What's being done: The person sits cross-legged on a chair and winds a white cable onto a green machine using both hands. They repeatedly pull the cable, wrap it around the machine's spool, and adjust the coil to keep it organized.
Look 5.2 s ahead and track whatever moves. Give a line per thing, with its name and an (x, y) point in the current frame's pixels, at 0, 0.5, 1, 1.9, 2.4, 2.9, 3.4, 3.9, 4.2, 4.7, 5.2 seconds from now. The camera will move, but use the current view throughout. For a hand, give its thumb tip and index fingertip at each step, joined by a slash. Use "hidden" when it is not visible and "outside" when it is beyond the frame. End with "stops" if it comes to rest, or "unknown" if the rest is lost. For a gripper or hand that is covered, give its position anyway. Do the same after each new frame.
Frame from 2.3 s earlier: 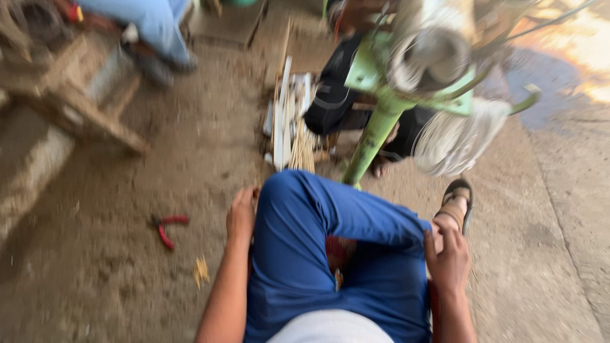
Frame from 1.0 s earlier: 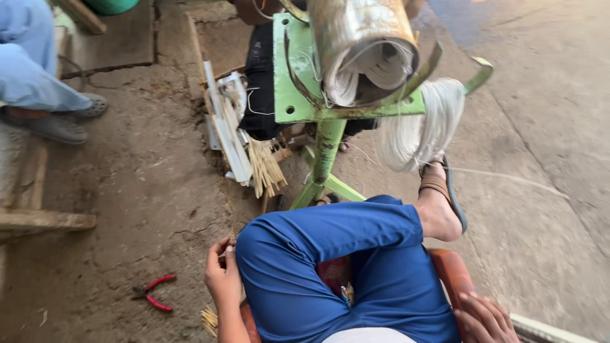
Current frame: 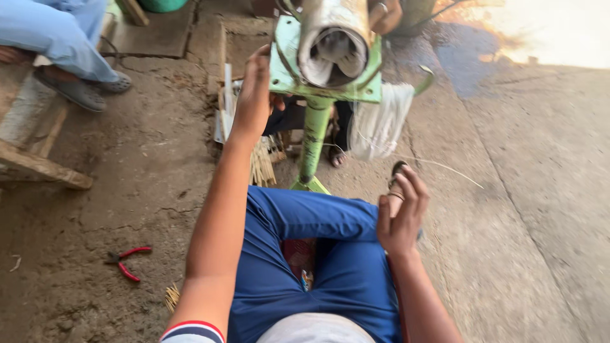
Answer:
large hank of white wire: (380, 121) (380, 121) (380, 121) (382, 104) (387, 106) (387, 102) (384, 108) (385, 106) (382, 104) (385, 108) (380, 107)
left hand: (263, 66)/(271, 50) (267, 63)/(263, 36) (354, 131)/(342, 105) (394, 145)/(402, 131) (394, 132)/(389, 122) (387, 136)/(396, 125) (403, 157)/(409, 148) (388, 137)/(388, 129) (417, 171)/(407, 162) (389, 136)/(391, 125) (418, 181)/(414, 175)
right hand: (383, 194)/(399, 175) (425, 143)/(441, 119) (407, 130)/(411, 111) (401, 134)/(399, 116) (404, 134)/(407, 125) (395, 143)/(406, 124) (405, 139)/(405, 125) (408, 133)/(401, 116) (394, 142)/(409, 116) (408, 128)/(394, 110) (410, 138)/(409, 116)

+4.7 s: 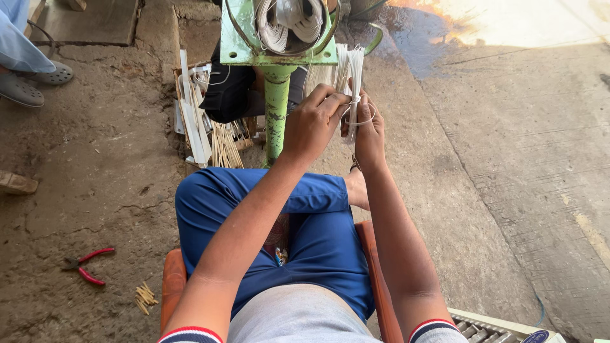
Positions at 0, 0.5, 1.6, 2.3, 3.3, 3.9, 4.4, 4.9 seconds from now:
large hank of white wire: (343, 84) (337, 82) (335, 80) (336, 82) (327, 87) (330, 86) (338, 85) (338, 85)
left hand: (345, 107)/(346, 96) (373, 145)/(369, 141) (360, 140)/(359, 130) (325, 190)/(323, 169) (310, 221)/(310, 203) (312, 223)/(311, 206) (319, 225)/(319, 208) (311, 221)/(313, 208)
right hand: (364, 100)/(351, 84) (365, 108)/(364, 88) (360, 113)/(360, 86) (351, 85)/(354, 74) (356, 86)/(343, 76) (357, 92)/(359, 85) (380, 30)/(391, 43) (515, 38)/(508, 39)

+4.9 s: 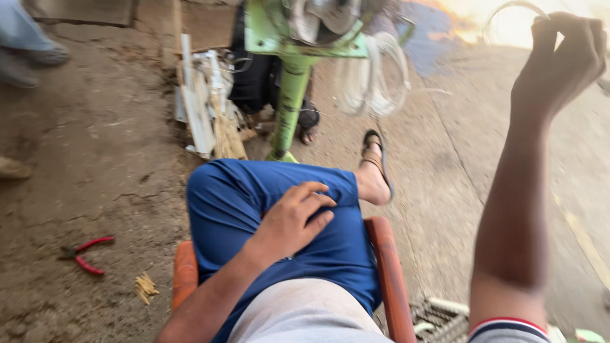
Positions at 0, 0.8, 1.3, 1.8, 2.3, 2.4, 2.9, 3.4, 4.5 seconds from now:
small white wire coil: (517, 25) (452, 210) (370, 206) (347, 194) (348, 200) (340, 194) (342, 194) (343, 195) (358, 193)
left hand: (331, 217)/(331, 204) (392, 215)/(388, 211) (336, 181)/(353, 167) (312, 169)/(331, 159) (317, 169)/(336, 163) (308, 165)/(326, 158) (320, 172)/(340, 166) (334, 169)/(346, 172) (367, 180)/(351, 191)
right hand: (544, 39)/(538, 40) (476, 203)/(483, 199) (394, 201)/(391, 200) (458, 211)/(446, 171) (447, 196)/(435, 200) (485, 214)/(478, 198) (544, 226)/(556, 220) (377, 192)/(370, 186) (362, 192)/(366, 185)

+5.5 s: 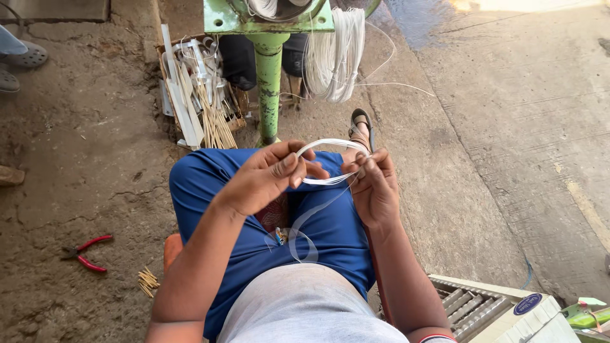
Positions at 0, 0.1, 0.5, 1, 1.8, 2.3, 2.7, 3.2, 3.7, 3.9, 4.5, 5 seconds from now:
small white wire coil: (332, 162) (324, 161) (315, 169) (317, 165) (315, 125) (299, 92) (299, 51) (289, 26) outside outside outside outside
left hand: (291, 157)/(311, 159) (289, 156)/(314, 156) (289, 158)/(313, 154) (303, 163)/(331, 136) (289, 111)/(322, 88) (283, 65)/(319, 58) (277, 21)/(314, 24) (268, 32)/outside (264, 31)/(257, 7) (270, 34)/(268, 17) (250, 29)/(246, 37) (249, 23)/(245, 8)
right hand: (368, 162)/(370, 161) (362, 161)/(365, 154) (296, 189)/(312, 129) (306, 186)/(327, 136) (308, 150)/(317, 134) (313, 116)/(316, 85) (326, 65)/(322, 32) (310, 22)/outside (296, 3)/outside outside outside (288, 15)/outside

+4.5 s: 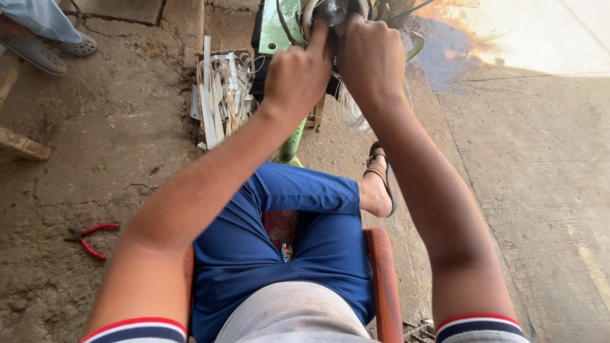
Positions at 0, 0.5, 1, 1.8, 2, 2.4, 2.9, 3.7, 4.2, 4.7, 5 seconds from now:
small white wire coil: (335, 21) (333, 29) (329, 28) (324, 26) (322, 21) (327, 19) (328, 17) (327, 23) (332, 18) (335, 21) (336, 22)
left hand: (306, 60)/(301, 66) (307, 56)/(307, 42) (305, 54)/(308, 39) (303, 60)/(307, 45) (307, 55)/(308, 47) (308, 41)/(306, 38) (309, 45)/(308, 44) (306, 46)/(316, 30) (313, 42)/(320, 27) (313, 47)/(321, 24) (314, 47)/(322, 23)
right hand: (352, 36)/(357, 38) (347, 55)/(348, 31) (346, 46)/(345, 35) (329, 63)/(328, 38) (328, 62)/(324, 36) (347, 44)/(340, 28) (332, 46)/(338, 40) (348, 166)/(350, 157) (362, 199)/(364, 191) stops

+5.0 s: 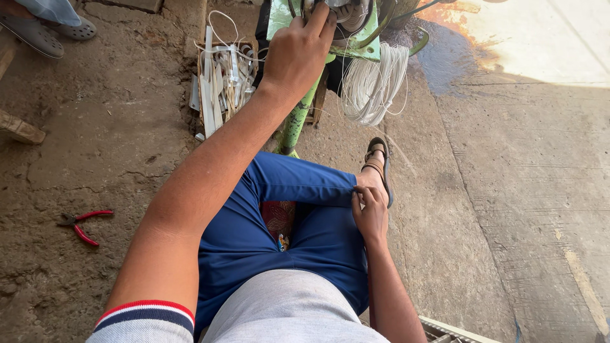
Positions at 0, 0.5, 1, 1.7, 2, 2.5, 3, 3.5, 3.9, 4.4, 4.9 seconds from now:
bunch of short wooden sticks: hidden hidden (135, 258) (135, 258) (135, 258) (135, 258) (135, 258) (135, 258) (141, 253) (135, 251) (106, 282)
left hand: (317, 38)/(326, 13) (321, 37)/(331, 15) (331, 26)/(333, 17) (331, 14)/(340, 10) (336, 46)/(343, 20) (252, 131)/(265, 118) (150, 210)/(151, 197) (131, 254)/(128, 251) (156, 247)/(133, 268) (146, 251)/(142, 257) (124, 298)/(121, 282)
right hand: (354, 193)/(356, 187) (354, 193)/(355, 187) (354, 192)/(355, 187) (354, 193)/(355, 187) (353, 192)/(354, 186) (350, 193)/(349, 185) (269, 240)/(265, 230) (365, 214)/(383, 213) (399, 210)/(411, 212) (397, 213)/(407, 214) (328, 219)/(332, 198)

